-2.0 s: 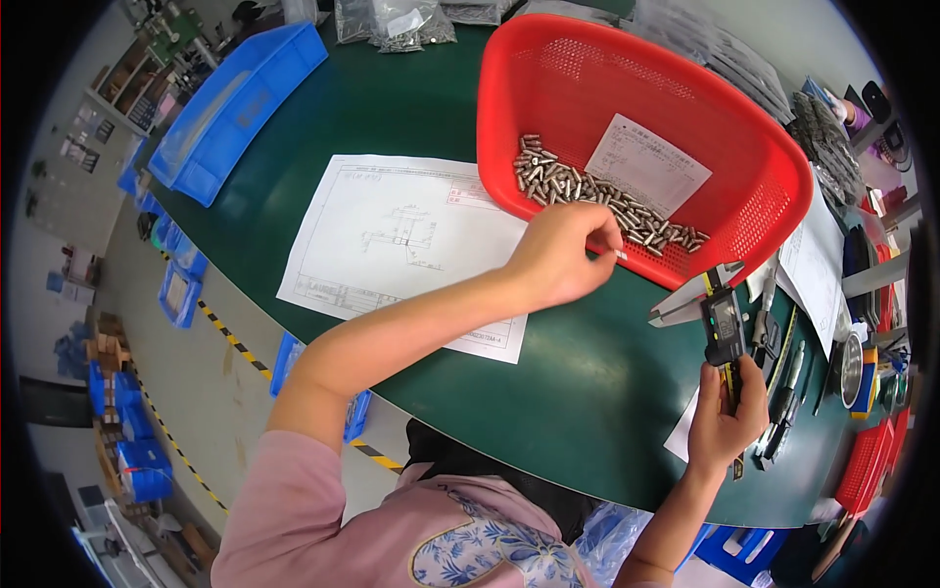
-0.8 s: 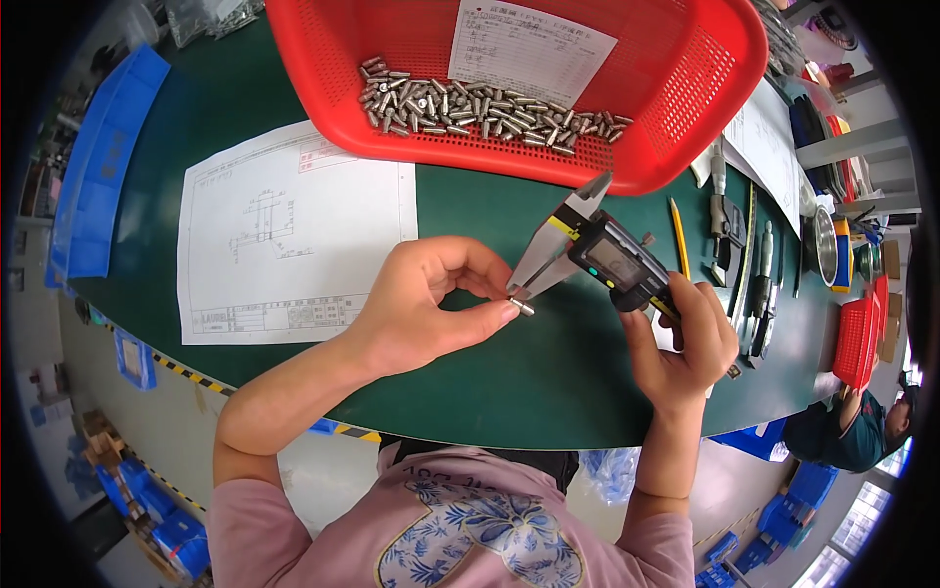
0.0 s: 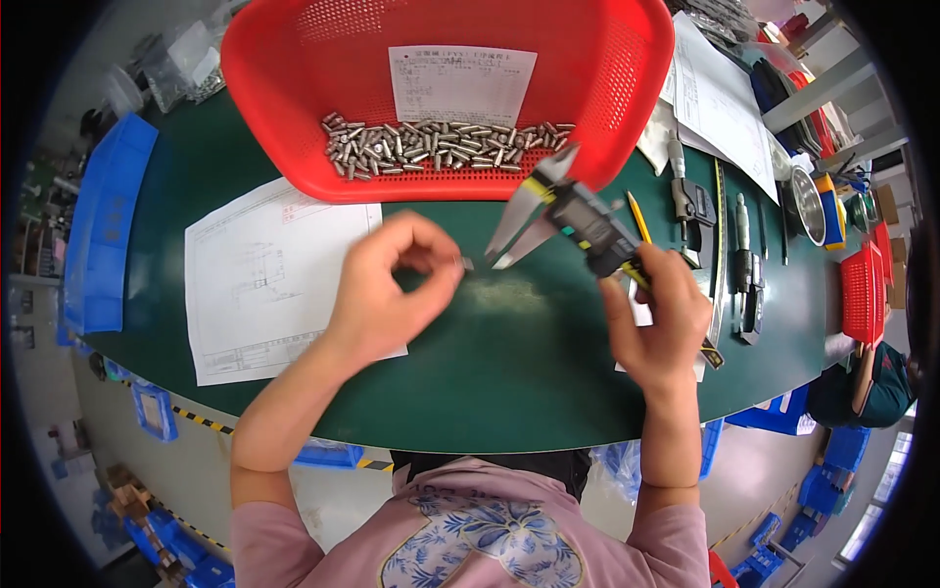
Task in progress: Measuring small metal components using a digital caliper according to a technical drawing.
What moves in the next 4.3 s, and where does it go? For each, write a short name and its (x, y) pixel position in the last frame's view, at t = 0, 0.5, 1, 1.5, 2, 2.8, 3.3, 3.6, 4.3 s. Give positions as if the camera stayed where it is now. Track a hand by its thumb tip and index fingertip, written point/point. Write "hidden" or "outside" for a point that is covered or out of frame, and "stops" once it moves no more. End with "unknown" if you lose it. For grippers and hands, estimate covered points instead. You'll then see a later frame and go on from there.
digital caliper: (586, 223) (618, 207) (577, 248) (570, 268) (562, 265) (611, 213) (600, 219) (570, 256) (569, 260)
small metal pin: hidden hidden (471, 293) (483, 319) (480, 323) hidden hidden hidden hidden
left hand: (449, 263)/(444, 252) (454, 158)/(457, 156) (473, 299)/(468, 283) (483, 334)/(480, 312) (481, 339)/(476, 306) (444, 147)/(446, 138) (461, 228)/(461, 217) (483, 314)/(478, 294) (483, 326)/(479, 301)
right hand: (602, 281)/(632, 254) (625, 261)/(658, 242) (592, 292)/(625, 258) (582, 304)/(613, 266) (578, 307)/(622, 286) (619, 265)/(653, 246) (608, 272)/(641, 249) (588, 298)/(619, 262) (581, 303)/(621, 281)

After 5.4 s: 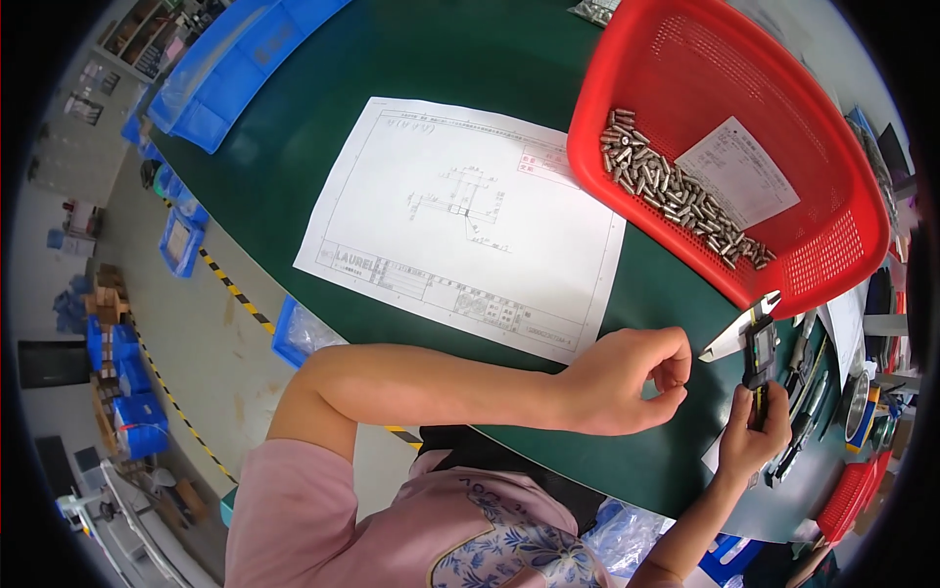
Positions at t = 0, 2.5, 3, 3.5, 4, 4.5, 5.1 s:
digital caliper: (759, 350) hidden hidden (638, 511) (713, 406) (705, 346) (694, 342)
small metal pin: hidden hidden hidden hidden (613, 379) (617, 352) (612, 350)
technical drawing sheet: (467, 223) (470, 221) (476, 232) (486, 236) stops
left hand: (680, 397)/(674, 378) (588, 431)/(595, 425) (595, 431)/(596, 432) (599, 434)/(609, 434) (600, 393)/(629, 378) (607, 363)/(617, 338) (598, 355)/(605, 331)

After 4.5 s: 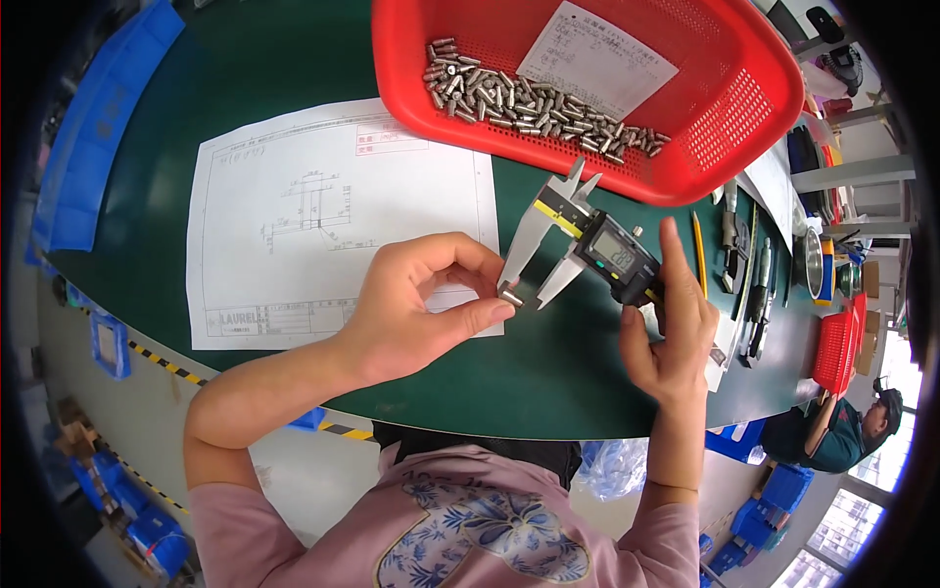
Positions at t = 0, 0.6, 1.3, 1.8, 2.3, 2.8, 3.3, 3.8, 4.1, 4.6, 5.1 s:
digital caliper: (615, 256) (602, 255) (583, 257) (690, 220) (658, 219) (625, 253) (620, 258) (618, 258) (611, 258) (613, 254) (694, 221)
small metal pin: (511, 297) (504, 297) (491, 291) (471, 191) hidden hidden hidden hidden hidden hidden hidden
left hand: (504, 313)/(506, 282) (491, 308)/(489, 279) (481, 309)/(484, 275) (457, 192)/(467, 178) (513, 101)/(523, 100) (521, 293)/(523, 242) (514, 299)/(521, 223) (513, 294)/(522, 216) (510, 304)/(519, 240) (513, 297)/(509, 272) (492, 103)/(502, 88)
right hand: (630, 311)/(667, 217) (606, 300)/(641, 264) (595, 305)/(633, 264) (676, 264)/(737, 216) (654, 268)/(719, 216) (628, 299)/(686, 224) (619, 303)/(670, 226) (618, 302)/(659, 241) (618, 302)/(651, 277) (615, 303)/(659, 235) (679, 263)/(730, 222)

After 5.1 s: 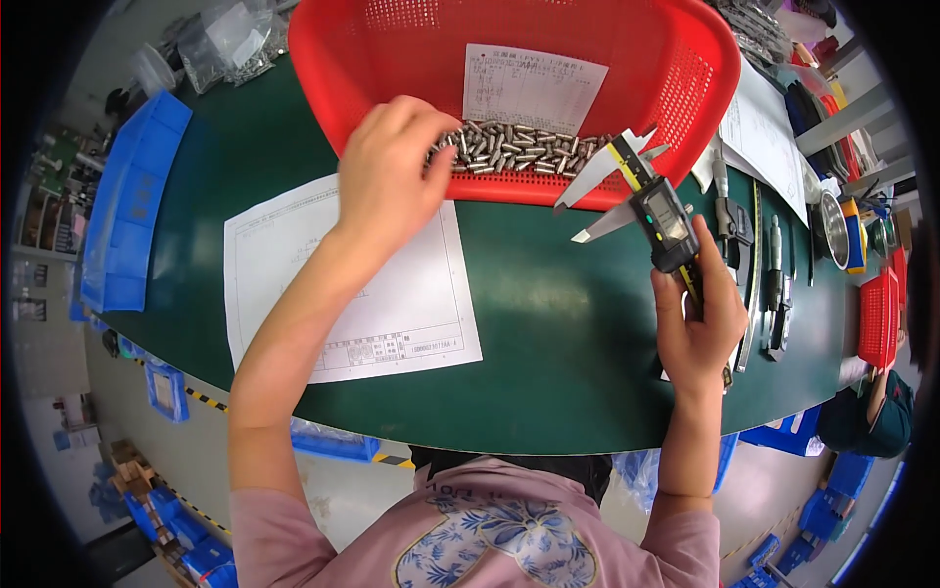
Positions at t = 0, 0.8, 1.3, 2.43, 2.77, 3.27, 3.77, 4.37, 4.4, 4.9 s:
digital caliper: (664, 220) (622, 244) (617, 249) (625, 237) (627, 239) (629, 231) (614, 240) (612, 254) (612, 255) (593, 258)
small metal pin: hidden (518, 267) (512, 278) (489, 224) hidden hidden hidden hidden hidden hidden
small metal pin: hidden hidden hidden hidden hidden hidden (508, 269) (507, 286) (508, 287) (495, 291)
left hand: (446, 153)/(451, 137) (507, 274)/(506, 253) (500, 285)/(499, 257) (484, 227)/(477, 213) (447, 128)/(437, 124) (438, 143)/(436, 129) (498, 269)/(489, 235) (499, 295)/(496, 249) (500, 297)/(497, 250) (484, 298)/(480, 274)
right hand: (658, 268)/(702, 213) (623, 289)/(660, 227) (616, 300)/(652, 275) (629, 285)/(672, 217) (632, 285)/(675, 221) (630, 280)/(673, 219) (615, 293)/(656, 230) (612, 302)/(644, 263) (613, 303)/(644, 268) (608, 306)/(637, 264)

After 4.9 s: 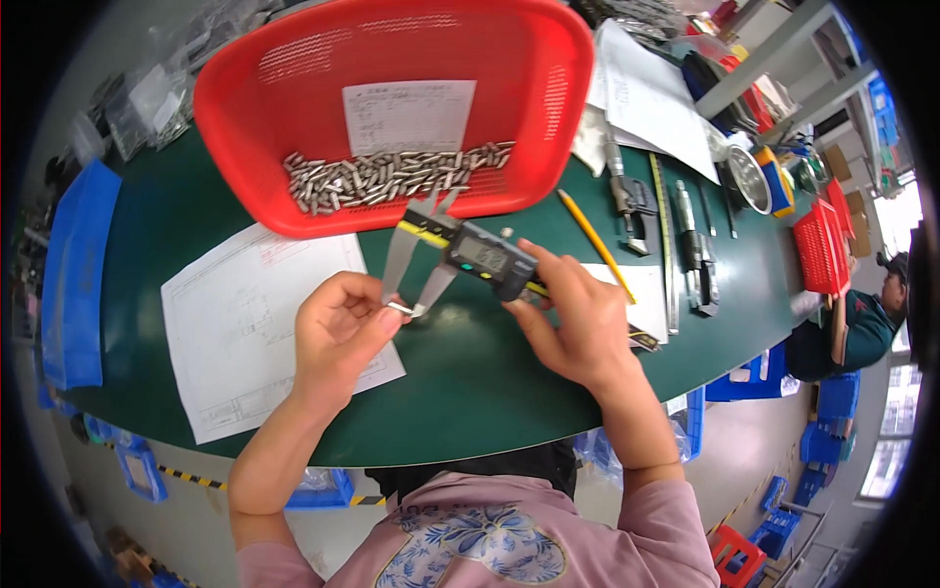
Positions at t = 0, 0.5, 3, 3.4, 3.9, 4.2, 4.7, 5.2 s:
digital caliper: (489, 260) hidden hidden hidden hidden (594, 194) stops
small metal pin: (401, 309) (505, 408) hidden hidden hidden hidden (455, 365) (445, 343)
left hand: (392, 317)/(385, 295) (500, 407)/(493, 398) (494, 397)/(487, 385) (496, 396)/(489, 388) (497, 395)/(494, 384) (473, 380)/(469, 371) (451, 368)/(448, 361) (443, 346)/(447, 336)
right hand: (514, 301)/(532, 256) (664, 105)/(686, 137) (828, 405)/(828, 353) (832, 393)/(832, 339) unknown

